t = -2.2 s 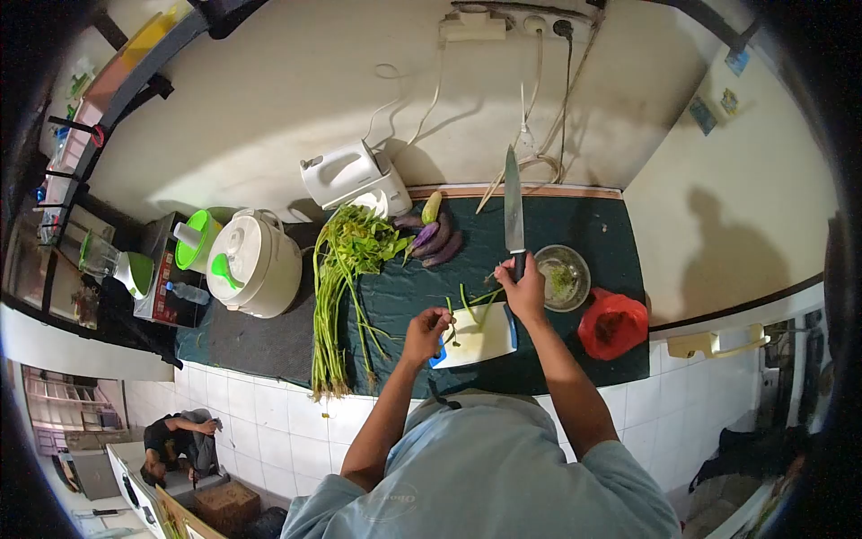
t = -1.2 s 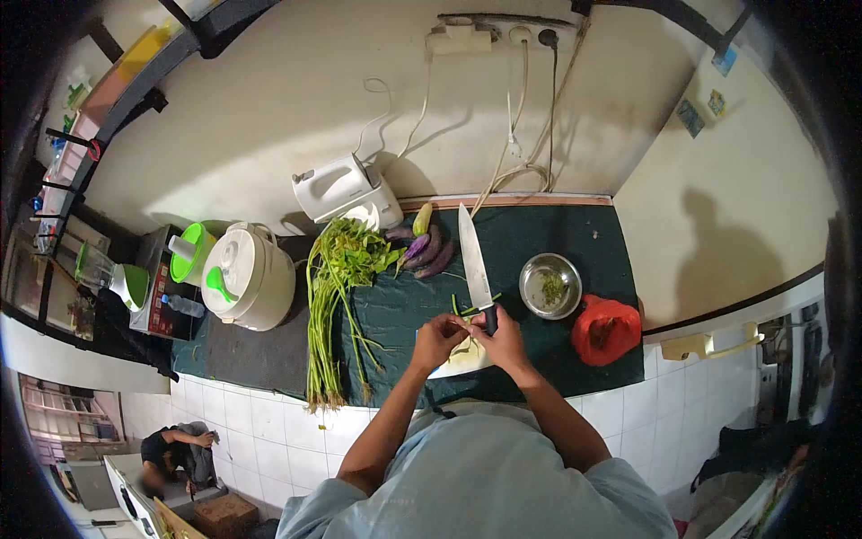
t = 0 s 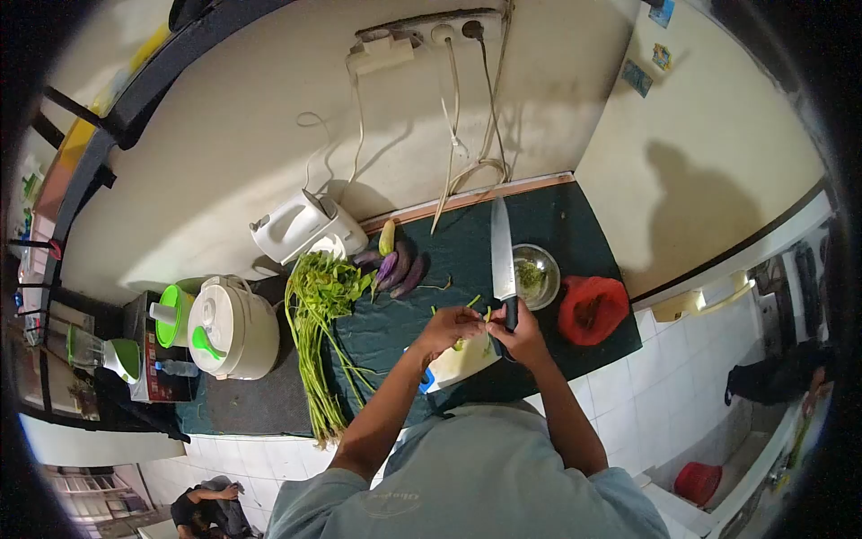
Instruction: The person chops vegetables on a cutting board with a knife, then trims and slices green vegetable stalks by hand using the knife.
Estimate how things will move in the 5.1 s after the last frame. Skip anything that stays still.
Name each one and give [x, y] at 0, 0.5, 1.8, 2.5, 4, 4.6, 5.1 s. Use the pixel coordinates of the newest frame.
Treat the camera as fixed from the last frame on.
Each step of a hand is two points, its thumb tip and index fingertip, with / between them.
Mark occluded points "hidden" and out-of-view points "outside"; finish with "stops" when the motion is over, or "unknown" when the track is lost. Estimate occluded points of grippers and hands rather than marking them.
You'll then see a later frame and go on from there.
large kitchen knife with black handle: [502, 269] [473, 269] [508, 243] [505, 245] [537, 260] [567, 265] [535, 283]
short green vegetable stalk: [486, 318] [478, 325] [490, 303] [493, 303] [510, 320] [525, 317] [516, 337]
left hand: [481, 326]/[481, 321] [474, 331]/[470, 321] [482, 317]/[483, 310] [485, 320]/[486, 313] [490, 322]/[490, 320] [457, 299]/[457, 298] [483, 330]/[483, 327]
right hand: [492, 324]/[503, 313] [478, 327]/[490, 316] [491, 306]/[506, 296] [494, 310]/[509, 299] [510, 322]/[527, 315] [526, 321]/[540, 315] [513, 342]/[532, 335]

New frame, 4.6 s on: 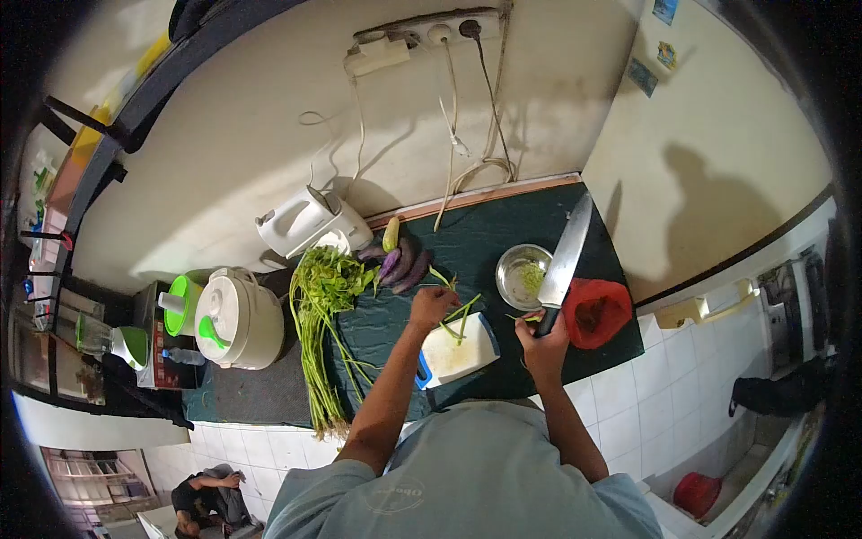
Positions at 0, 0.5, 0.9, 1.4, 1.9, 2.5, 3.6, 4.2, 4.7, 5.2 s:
large kitchen knife with black handle: [563, 267] [531, 284] [483, 294] [484, 340] [437, 363] [446, 372] [518, 320] [505, 321] [493, 319] [488, 319]
short green vegetable stalk: [519, 318] [510, 338] [476, 340] [435, 368] [423, 388] [432, 378] [477, 352] [496, 350] [478, 345] [478, 344]
left hand: [455, 297]/[456, 296] [480, 329]/[480, 326] [464, 350]/[469, 351] [430, 383]/[431, 380] [417, 398]/[421, 397] [430, 391]/[431, 379] [474, 357]/[482, 355] [499, 357]/[493, 344] [483, 353]/[482, 339] [477, 353]/[478, 339]
right hand: [520, 321]/[534, 316] [507, 342]/[527, 336] [482, 343]/[494, 337] [466, 371]/[483, 368] [409, 398]/[405, 396] [443, 402]/[440, 401] [538, 373]/[541, 351] [548, 383]/[514, 353] [529, 374]/[498, 347] [523, 374]/[492, 351]

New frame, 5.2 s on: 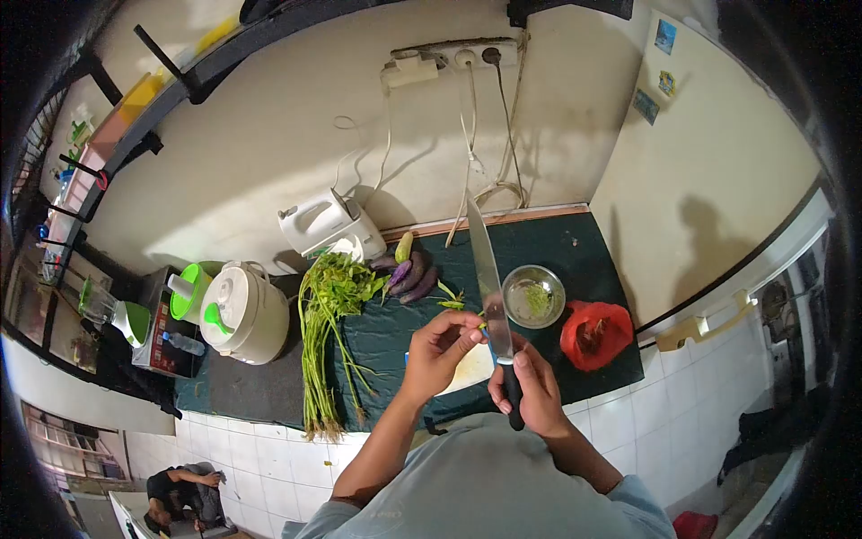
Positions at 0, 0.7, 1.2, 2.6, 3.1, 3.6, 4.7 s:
large kitchen knife with black handle: [492, 299] [483, 307] [481, 317] [472, 320] [463, 328] [459, 327] [457, 336]
short green vegetable stalk: [481, 327] [472, 339] [469, 347] [466, 353] [462, 362] [461, 361] [482, 382]
left hand: [479, 336]/[480, 323] [471, 343]/[473, 334] [468, 353]/[468, 345] [466, 357]/[465, 350] [460, 363]/[437, 347] [458, 361]/[437, 347] [472, 376]/[476, 368]
right hand: [522, 352]/[493, 333] [515, 365]/[486, 342] [512, 374]/[482, 351] [506, 374]/[478, 353] [499, 385]/[472, 364] [491, 383]/[472, 364] [495, 393]/[480, 371]

